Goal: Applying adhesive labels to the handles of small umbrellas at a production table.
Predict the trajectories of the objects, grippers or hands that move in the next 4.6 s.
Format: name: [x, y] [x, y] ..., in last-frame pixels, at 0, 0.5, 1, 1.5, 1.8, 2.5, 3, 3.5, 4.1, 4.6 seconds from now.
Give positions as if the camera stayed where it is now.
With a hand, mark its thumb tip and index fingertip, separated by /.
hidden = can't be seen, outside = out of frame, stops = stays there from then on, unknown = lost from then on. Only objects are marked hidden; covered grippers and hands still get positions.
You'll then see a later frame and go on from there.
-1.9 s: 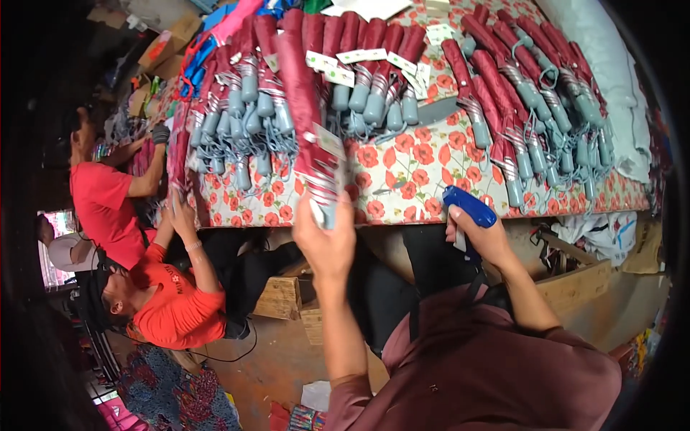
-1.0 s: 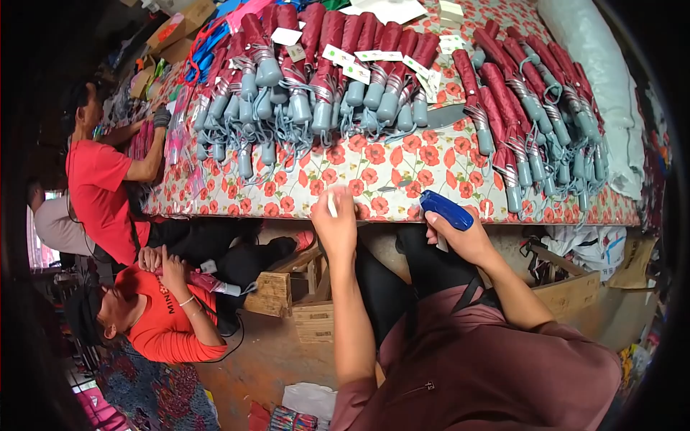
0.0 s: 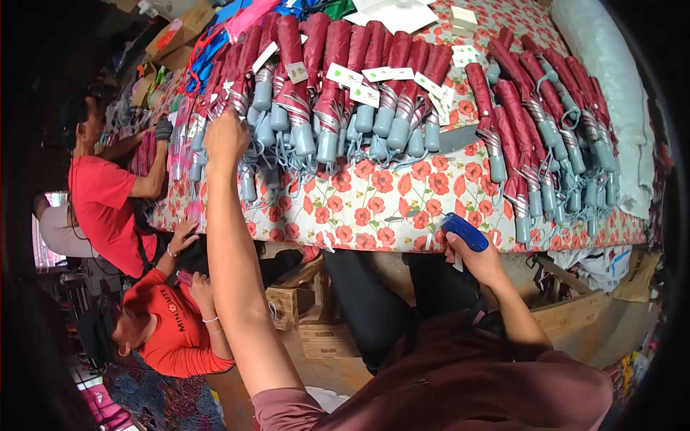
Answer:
blue tagging gun: [465, 233] [454, 239] [455, 233] [465, 234] [466, 231] [466, 220] [471, 217] [476, 220] [465, 239] [452, 305]
stack of white paper tags: [237, 88] [236, 89] [236, 89] [234, 87] [289, 60] [295, 54] [294, 53] [274, 51] [363, 258] [379, 299]
maroon folded umbrella with grey handle: [241, 84] [239, 81] [251, 67] [251, 67] [251, 67] [251, 67] [251, 67] [251, 67] [251, 67] hidden
left hand: [237, 125]/[232, 124] [231, 124]/[225, 123] [259, 92]/[253, 91] [265, 88]/[259, 84] [307, 80]/[303, 75] [308, 77]/[299, 64] [301, 64]/[296, 59] [289, 61]/[281, 60] [358, 254]/[360, 221] [394, 291]/[383, 278]
right hand: [450, 238]/[445, 243] [442, 246]/[441, 253] [445, 242]/[442, 247] [452, 238]/[448, 243] [453, 239]/[448, 241] [452, 225]/[449, 230] [457, 220]/[453, 226] [462, 226]/[458, 227] [445, 249]/[441, 245] [430, 320]/[428, 301]

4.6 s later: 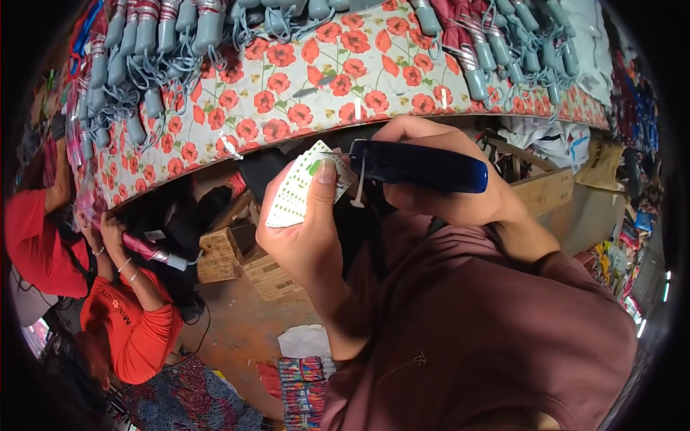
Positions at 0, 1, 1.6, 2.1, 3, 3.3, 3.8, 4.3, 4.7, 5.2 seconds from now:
blue tagging gun: [418, 166] [437, 138] [440, 133] [513, 110] [446, 103] [439, 97] [433, 104] [425, 103] [425, 102] [470, 73]
stack of white paper tags: [305, 185] [311, 202] [317, 173] [392, 29] [342, 146] [349, 128] [362, 128] stops
maroon folded umbrella with grey handle: [424, 13] [424, 13] [424, 13] [424, 13] [349, 119] [355, 118] [369, 111] stops
left hand: [323, 166]/[304, 155] [297, 169]/[308, 151] [308, 131]/[318, 109] [415, 24]/[401, 30] [368, 131]/[357, 139] [370, 113]/[363, 122] [380, 115]/[378, 120] [381, 120]/[378, 113] [378, 121]/[376, 113] [379, 118]/[373, 119]
right hand: [391, 196]/[378, 168] [412, 171]/[393, 141] [432, 151]/[403, 150] [501, 105]/[485, 98] [435, 109]/[424, 104] [427, 107]/[413, 104] [422, 112]/[411, 117] [412, 100]/[405, 119] [413, 93]/[409, 127] [460, 62]/[441, 82]

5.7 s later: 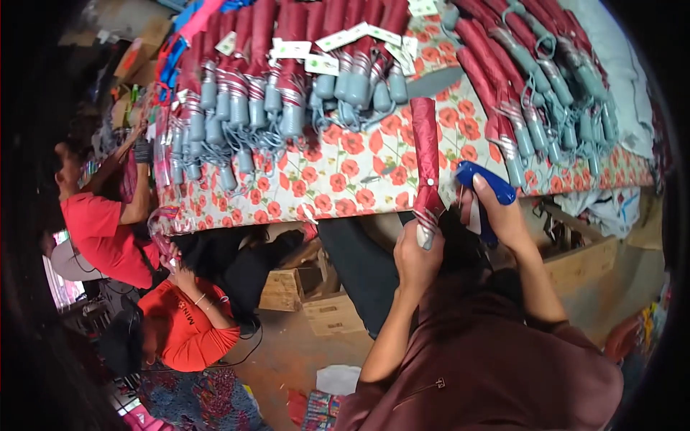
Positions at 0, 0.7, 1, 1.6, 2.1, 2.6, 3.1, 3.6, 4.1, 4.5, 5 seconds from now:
blue tagging gun: [485, 184] [474, 193] [462, 194] [452, 217] [448, 245] [439, 252] [447, 247] [447, 249] [447, 253] [474, 210] [567, 194]
stack of white paper tags: [422, 236] [190, 117] [315, 190] [364, 237] [375, 250] [367, 253] [376, 251] [375, 253] [385, 265] [383, 248] [491, 156]
maroon folded umbrella with grey handle: [427, 172] [202, 66] [221, 77] stops
left hand: [434, 230]/[426, 219] [211, 100]/[196, 109] [317, 178]/[320, 164] [382, 242]/[374, 225] [384, 247]/[369, 239] [382, 249]/[371, 242] [385, 248]/[375, 243] [387, 248]/[379, 243] [400, 259]/[390, 248] [406, 233]/[402, 220] [502, 159]/[489, 159]
right hand: [475, 179]/[464, 194] [463, 195]/[456, 206] [449, 196]/[444, 207] [430, 235]/[421, 233] [429, 268]/[416, 246] [421, 270]/[408, 242] [427, 273]/[416, 242] [430, 274]/[419, 246] [428, 274]/[416, 248] [458, 226]/[456, 208] [551, 189]/[546, 176]

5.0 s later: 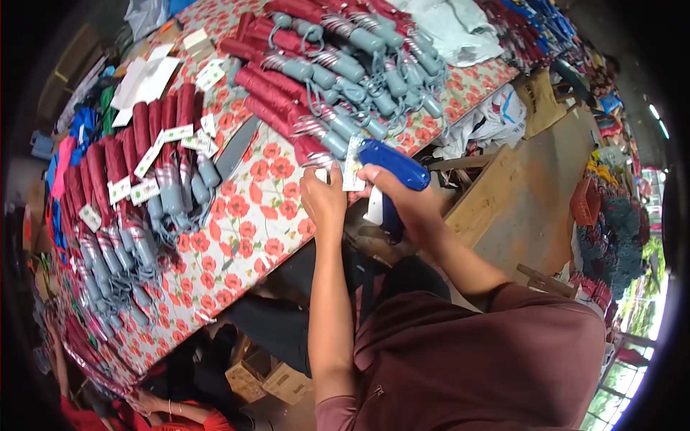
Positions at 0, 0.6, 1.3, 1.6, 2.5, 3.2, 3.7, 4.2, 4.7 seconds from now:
blue tagging gun: [394, 166] [358, 186] [309, 226] [308, 221] [300, 227] [292, 225] [293, 230] [293, 234] [290, 234]
stack of white paper tags: [321, 176] [278, 264] [303, 312] [273, 303] [266, 269] stops
maroon folded umbrella with grey handle: [298, 140] [259, 207] [263, 250] [258, 248] [259, 243] [261, 242] stops
left hand: [331, 172]/[323, 179] [294, 256]/[278, 257] [308, 301]/[310, 297] [272, 287]/[269, 283] [271, 254]/[273, 255] [271, 253]/[272, 252] [273, 253]/[271, 252] stops
right hand: [370, 175]/[363, 165] [341, 199]/[337, 193] [298, 241]/[296, 241] [297, 235]/[293, 234] [292, 241]/[291, 243] [283, 239]/[285, 243] unknown

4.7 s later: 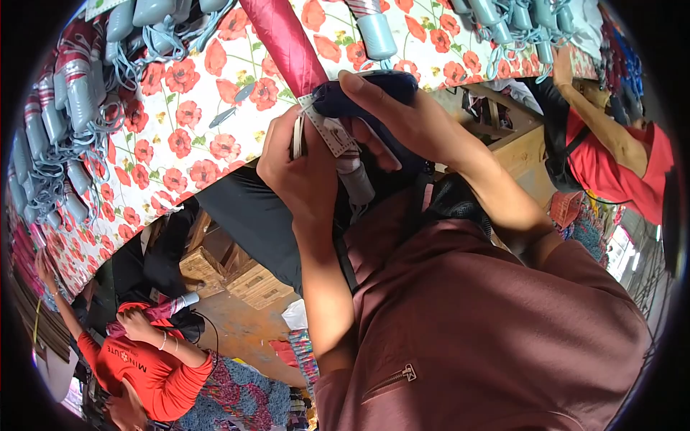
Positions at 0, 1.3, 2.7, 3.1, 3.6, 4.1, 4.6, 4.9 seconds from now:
blue tagging gun: [364, 95] [416, 92] [369, 126] [381, 124] [384, 121] [398, 236] [406, 207] [406, 194]
stack of white paper tags: [298, 137] [239, 209] [113, 140] [99, 95] [221, 190] [257, 256] [297, 282] [258, 288]
maroon folded umbrella with grey handle: [316, 95] [166, 86] hidden hidden hidden hidden hidden hidden
left hand: [312, 120]/[308, 109] [266, 188]/[231, 180] [109, 113]/[117, 99] [107, 78]/[120, 63] [214, 181]/[207, 140] [274, 250]/[245, 233] [312, 252]/[284, 225] [212, 269]/[205, 241]
right hand: [348, 89]/[349, 132] [392, 96]/[375, 109] [349, 141]/[350, 155] [358, 139]/[357, 154] [356, 148]/[348, 148] [368, 263]/[347, 251] [360, 247]/[332, 215] [373, 231]/[334, 198]

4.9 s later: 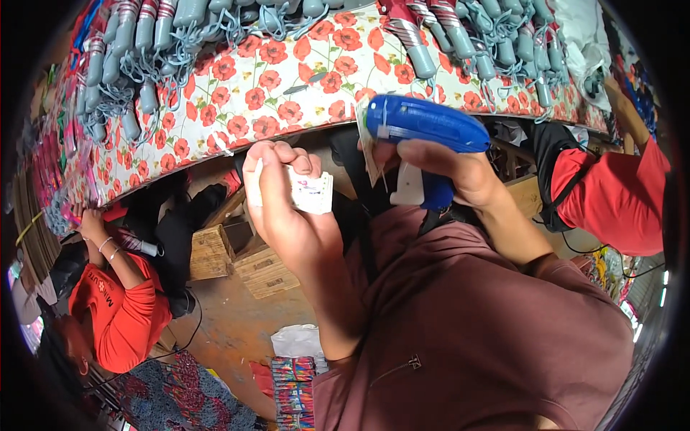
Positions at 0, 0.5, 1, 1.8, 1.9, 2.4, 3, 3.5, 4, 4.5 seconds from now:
blue tagging gun: [427, 125] [431, 109] [505, 94] [445, 71] [436, 49] [393, 39] [428, 51] [412, 96] [399, 99] [393, 98]
stack of white paper tags: [293, 191] [308, 165] [332, 172] [354, 179] [354, 184] [357, 187] [338, 174] [337, 118] [343, 120] [337, 123]
maroon folded umbrella with grey handle: [404, 28] [404, 28] [393, 13] [351, 98] [355, 99] [357, 104] [355, 91] stops
left hand: [266, 154]/[269, 135] [283, 121]/[294, 106] [422, 53]/[400, 54] [382, 176]/[356, 170] [382, 177]/[358, 171] [382, 176]/[353, 163] [363, 155]/[338, 141] [351, 106]/[347, 109] [352, 108]/[353, 105] [348, 112]/[348, 105]
right hand: [402, 149]/[377, 127] [411, 133]/[380, 126] [493, 90]/[475, 84] [428, 73]/[416, 68] [416, 49]/[406, 48] [351, 24]/[348, 25] [414, 48]/[404, 48] [399, 104]/[388, 107] [386, 101]/[378, 115] [384, 85]/[379, 125]

